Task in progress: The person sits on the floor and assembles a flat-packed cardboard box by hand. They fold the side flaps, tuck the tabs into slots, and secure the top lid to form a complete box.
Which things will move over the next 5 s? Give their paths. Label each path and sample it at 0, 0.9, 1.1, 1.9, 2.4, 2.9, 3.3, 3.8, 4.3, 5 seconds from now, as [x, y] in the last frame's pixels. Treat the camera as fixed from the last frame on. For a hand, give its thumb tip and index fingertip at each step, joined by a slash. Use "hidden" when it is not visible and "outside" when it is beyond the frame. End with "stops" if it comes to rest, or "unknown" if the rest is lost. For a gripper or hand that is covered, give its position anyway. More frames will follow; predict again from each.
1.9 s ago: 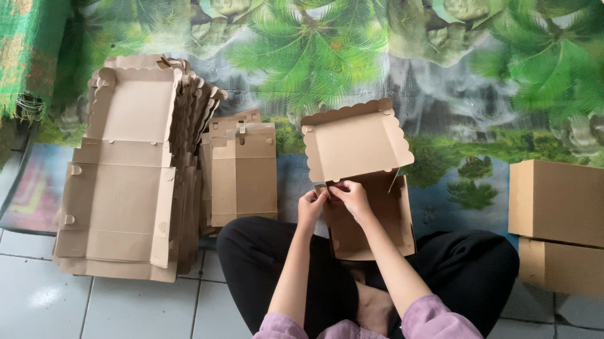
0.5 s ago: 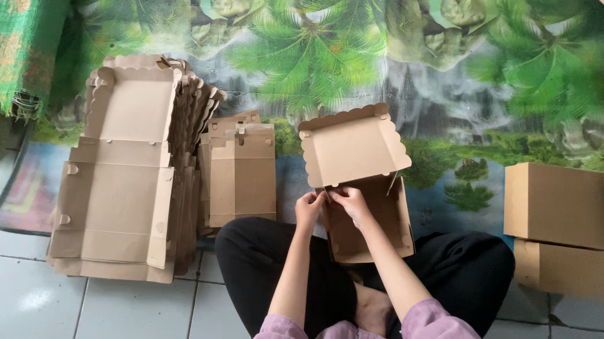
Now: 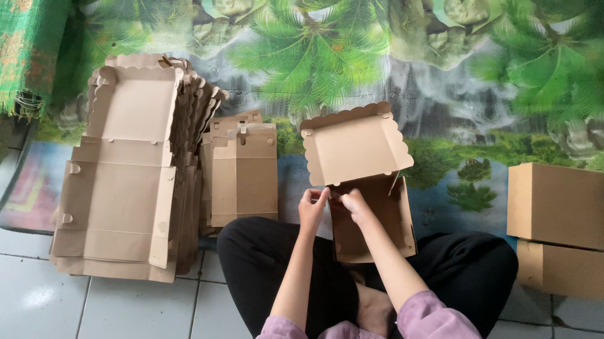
left hand: [327, 189]/[322, 193] [331, 205]/[323, 193] [345, 224]/[346, 216] [358, 263]/[369, 254] [342, 240]/[350, 238] [393, 192]/[385, 186] [393, 200]/[390, 196] [396, 203]/[393, 198] stops
right hand: [329, 197]/[334, 194] [439, 207]/[436, 227] [439, 201]/[429, 221] [476, 214]/[440, 199] [446, 203]/[434, 207] [398, 196]/[409, 189] [401, 197]/[404, 188] [395, 199]/[402, 191] [395, 200]/[400, 193] [395, 203]/[400, 195]

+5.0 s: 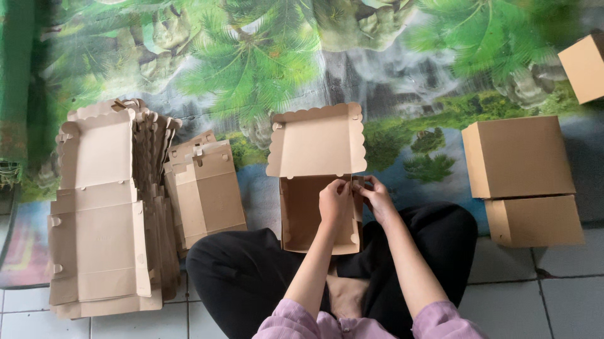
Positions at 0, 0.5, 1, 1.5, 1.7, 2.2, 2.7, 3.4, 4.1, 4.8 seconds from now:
brown cardboard box with scalloped lid: [318, 179] [321, 178] [321, 178] [322, 177] [322, 176] [324, 177] [325, 174] [320, 175] [320, 176] [342, 151]
left hand: [349, 185]/[348, 184] [350, 185]/[349, 184] [350, 184]/[349, 183] [352, 183]/[349, 182] [351, 182]/[348, 181] [348, 183]/[345, 182] [352, 181]/[351, 179] [353, 174]/[349, 173] [326, 189]/[326, 182] [249, 200]/[248, 196]

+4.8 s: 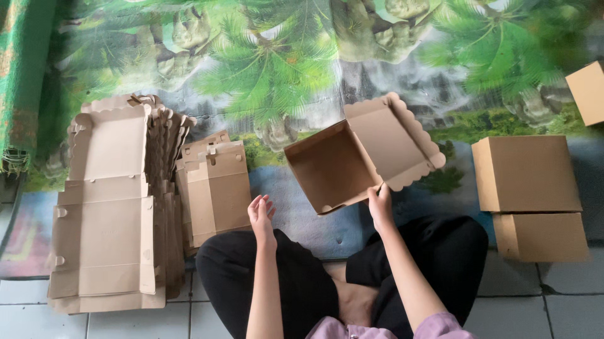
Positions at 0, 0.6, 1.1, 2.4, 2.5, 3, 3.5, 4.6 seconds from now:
brown cardboard box with scalloped lid: [357, 157] [349, 167] [309, 184] [312, 185] [312, 184] [327, 188] [327, 188] [367, 199]
left hand: [261, 200]/[260, 197] [290, 203]/[278, 195] [267, 207]/[272, 199] [279, 211]/[275, 210] [282, 212]/[278, 213] [352, 248]/[353, 253] [262, 195]/[251, 192] [340, 233]/[338, 230]
right hand: [371, 191]/[376, 182] [376, 197]/[381, 192] [351, 212]/[343, 196] [354, 232]/[366, 250] [355, 232]/[366, 251] [365, 239]/[369, 262] [352, 256]/[353, 274] [348, 242]/[351, 224]

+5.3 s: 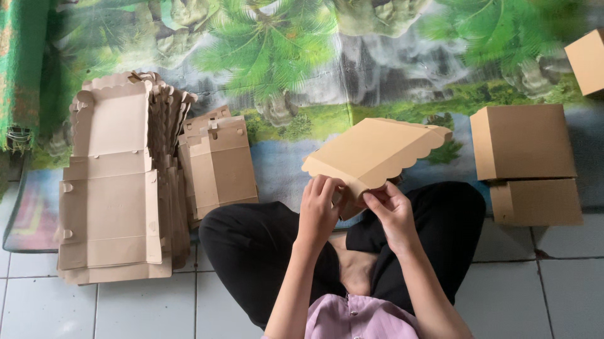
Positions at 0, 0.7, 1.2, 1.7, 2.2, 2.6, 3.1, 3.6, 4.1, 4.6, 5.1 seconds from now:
brown cardboard box with scalloped lid: [368, 168] [361, 173] [350, 176] [349, 176] [351, 176] [349, 176] [347, 175] stops
left hand: [346, 194]/[341, 187] [336, 205]/[335, 201] [335, 204]/[332, 202] [337, 202]/[334, 199] [340, 202]/[335, 201] [345, 207]/[341, 204] [338, 202]/[330, 199] [337, 201]/[330, 197] [333, 199]/[326, 194] [325, 197]/[324, 197] [336, 199]/[333, 195]
right hand: [364, 195]/[366, 190] [358, 211]/[362, 205] [358, 199]/[365, 196] [352, 203]/[355, 198] [351, 205]/[353, 202] [359, 197]/[358, 196] [352, 193]/[349, 200] [336, 196]/[336, 191] [349, 184]/[341, 178] [344, 201]/[344, 194] [347, 197]/[350, 194]

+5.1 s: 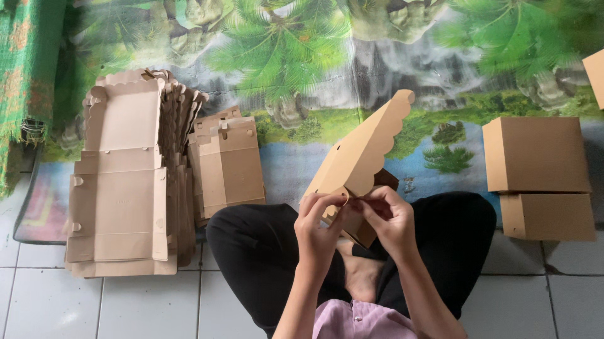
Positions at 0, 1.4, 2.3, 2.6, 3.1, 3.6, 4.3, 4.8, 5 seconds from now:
brown cardboard box with scalloped lid: [357, 177] [357, 176] [356, 176] [354, 175] [353, 174] [356, 177] [330, 177] [352, 174] [346, 182]
left hand: [347, 204]/[344, 201] [352, 216]/[334, 185] [367, 215]/[359, 178] [346, 197]/[344, 169] [348, 189]/[342, 159] [321, 201]/[314, 173] [285, 190]/[289, 170] [294, 194]/[280, 187] [325, 197]/[330, 195]
right hand: [357, 203]/[360, 200] [358, 200]/[354, 198] [352, 204]/[346, 195] [354, 200]/[348, 197] [355, 187]/[360, 193] [347, 189]/[353, 190] [366, 125]/[367, 117] [402, 147]/[410, 149] [389, 175]/[392, 177]

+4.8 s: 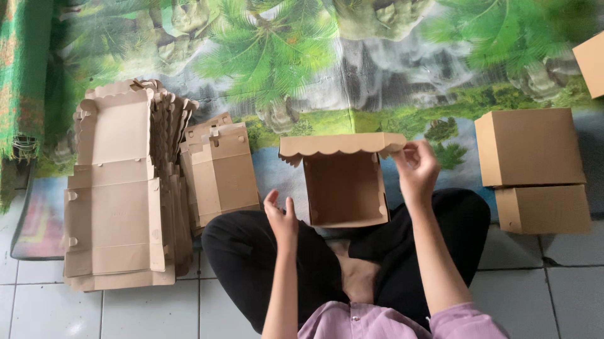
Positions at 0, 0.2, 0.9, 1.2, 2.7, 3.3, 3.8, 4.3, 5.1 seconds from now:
brown cardboard box with scalloped lid: [344, 177] [338, 186] [327, 196] [330, 198] [336, 192] [335, 184] stops
left hand: [289, 198]/[275, 192] [319, 201]/[325, 198] [337, 218]/[330, 223] [344, 216]/[336, 222] [354, 208]/[345, 216] [346, 182]/[347, 184] [341, 185]/[341, 190] [344, 185]/[344, 192] [351, 189]/[349, 195]
right hand: [393, 147]/[402, 149] [381, 177]/[384, 178] [352, 196]/[354, 200] [365, 196]/[368, 200] [362, 197]/[371, 196] [356, 171]/[364, 170] [353, 175]/[359, 174] [356, 175]/[358, 173] [363, 179]/[366, 175]

